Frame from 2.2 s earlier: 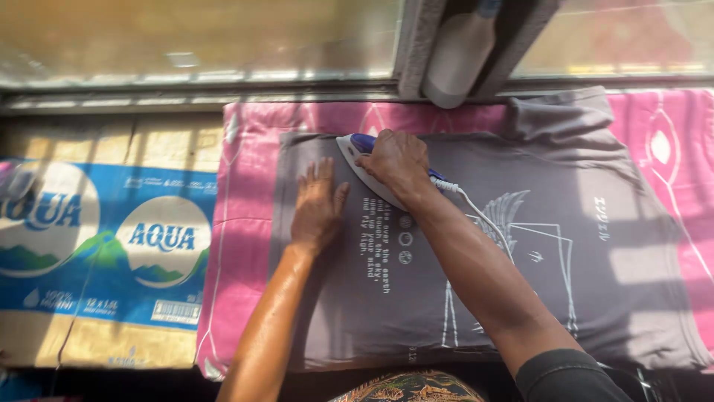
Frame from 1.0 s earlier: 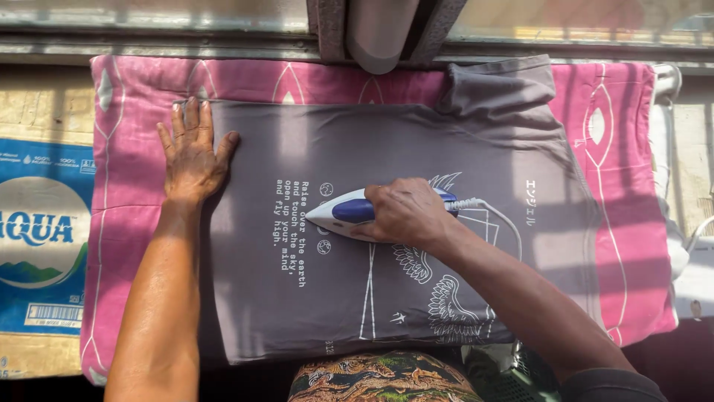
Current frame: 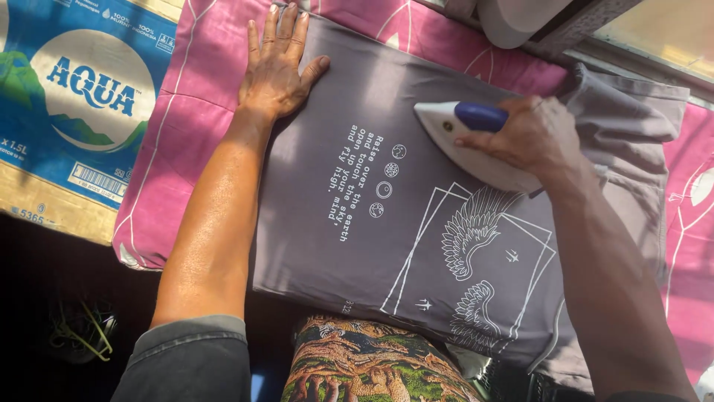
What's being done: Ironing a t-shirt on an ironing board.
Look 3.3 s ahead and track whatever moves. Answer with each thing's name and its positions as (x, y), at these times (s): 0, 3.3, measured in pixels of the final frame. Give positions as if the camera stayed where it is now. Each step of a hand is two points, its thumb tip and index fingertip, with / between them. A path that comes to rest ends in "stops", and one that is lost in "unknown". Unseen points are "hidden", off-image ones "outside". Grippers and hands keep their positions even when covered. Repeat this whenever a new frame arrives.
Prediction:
white and blue iron: (491, 140) outside
left hand: (327, 59)/(303, 14) (375, 154)/(345, 107)
right hand: (457, 147)/(493, 138) outside

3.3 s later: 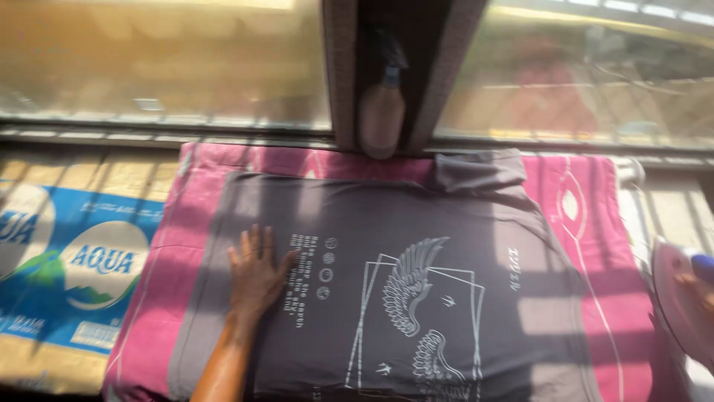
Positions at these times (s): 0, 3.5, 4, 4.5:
white and blue iron: (689, 296) hidden (703, 258) (703, 258)
gray printed t-shirt: (385, 290) (355, 312) (366, 346) (409, 352)
left hand: (292, 259)/(264, 231) (192, 372)/(166, 354) (151, 380)/(146, 343) (273, 305)/(263, 281)

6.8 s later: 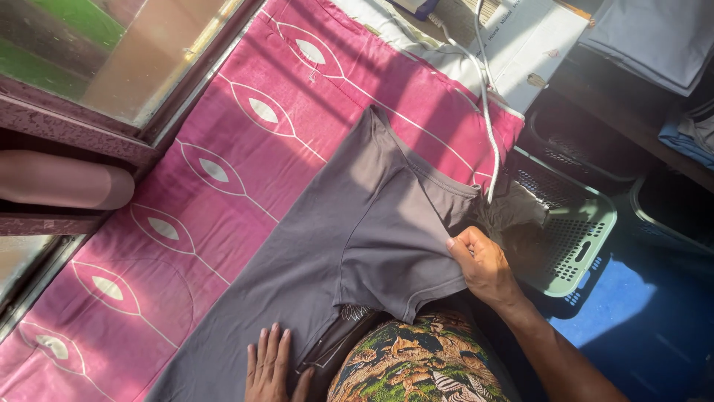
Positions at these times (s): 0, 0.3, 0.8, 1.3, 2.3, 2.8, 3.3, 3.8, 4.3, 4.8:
gray printed t-shirt: (318, 268) (323, 282) (334, 291) (335, 280) (327, 309) (397, 357) (245, 301) (266, 278) stops
left hand: (312, 372)/(285, 336) outside outside outside outside outside outside (95, 356)/(47, 352) (157, 285)/(104, 282) (225, 231)/(179, 214)
right hand: (453, 245)/(460, 257) (446, 236)/(454, 229) (435, 199)/(435, 192) (440, 181)/(449, 168) (346, 129)/(364, 117) unknown

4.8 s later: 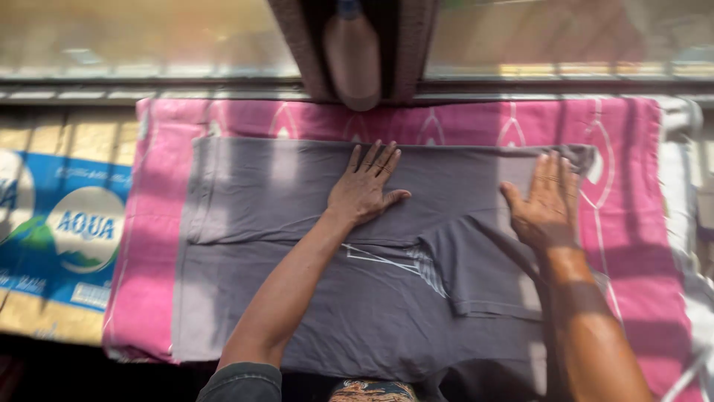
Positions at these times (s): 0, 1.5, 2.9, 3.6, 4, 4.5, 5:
white and blue iron: outside outside outside outside (560, 188) (570, 163) (466, 166)
left hand: (402, 197)/(391, 152) (486, 293)/(502, 289) (500, 207)/(487, 154) (432, 202)/(410, 153) (434, 198)/(419, 150) (429, 193)/(409, 145) (260, 157)/(232, 130)
right hand: (499, 188)/(535, 160) (564, 316)/(581, 312) (674, 201)/outside outside (528, 185)/(563, 180) (540, 168)/(579, 162) (464, 176)/(505, 159)

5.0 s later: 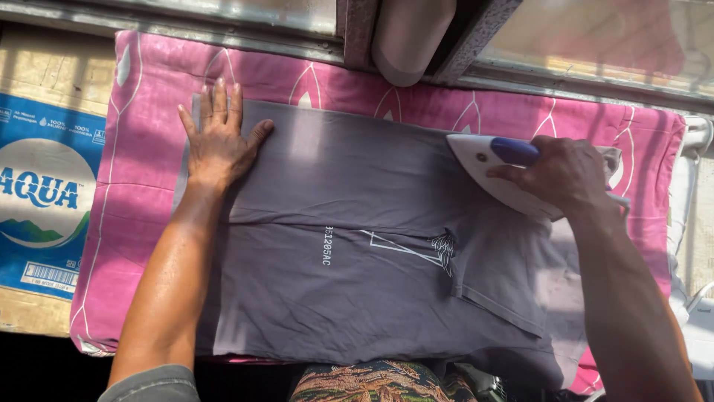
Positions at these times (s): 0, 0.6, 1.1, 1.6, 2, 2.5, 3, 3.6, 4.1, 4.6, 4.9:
white and blue iron: (519, 173) (424, 155) (254, 137) (196, 117) (121, 161) (258, 162) (340, 140) (323, 151) (297, 146) (239, 159) (320, 148)
left hand: (274, 127)/(237, 87) (210, 105)/(195, 85) (187, 92)/(185, 93) (65, 140)/(58, 125) (53, 150)/(71, 141) (73, 154)/(75, 147) (85, 157)/(80, 148) (134, 191)/(120, 188) (90, 206)/(100, 203) (125, 141)/(123, 130) (225, 149)/(204, 111)
right hand: (493, 176)/(533, 162) (405, 152)/(447, 152) (253, 133)/(294, 128) (200, 134)/(239, 116) (130, 184)/(168, 161) (259, 179)/(298, 159) (338, 165)/(363, 141) (316, 162)/(350, 143) (315, 161)/(297, 162) (245, 192)/(255, 166) (297, 181)/(320, 159)

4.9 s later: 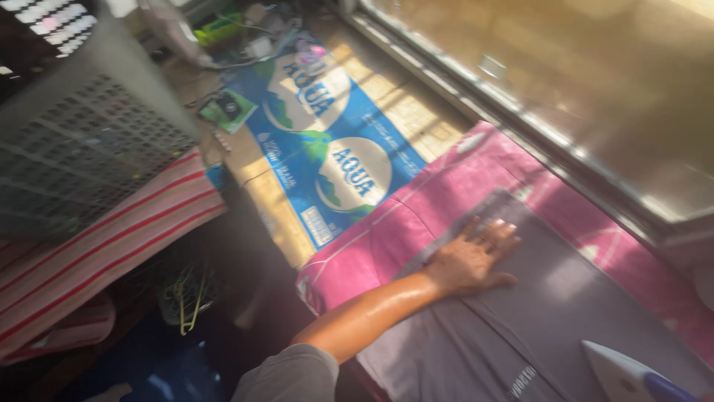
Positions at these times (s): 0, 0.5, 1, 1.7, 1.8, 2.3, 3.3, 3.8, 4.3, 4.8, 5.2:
white and blue iron: (636, 380) (647, 396) (527, 263) (533, 266) (568, 277) outside outside outside outside outside outside
left hand: (513, 282)/(516, 238) (517, 224)/(515, 215) (516, 176)/(517, 179) (490, 167)/(494, 170) (495, 172)/(499, 175) (562, 312)/(587, 285) (564, 334)/(558, 278) outside outside outside outside
right hand: (552, 359)/(588, 357) (630, 364)/(662, 386) (509, 246)/(538, 264) (508, 256)/(554, 270) (538, 266)/(585, 285) outside outside outside outside outside outside

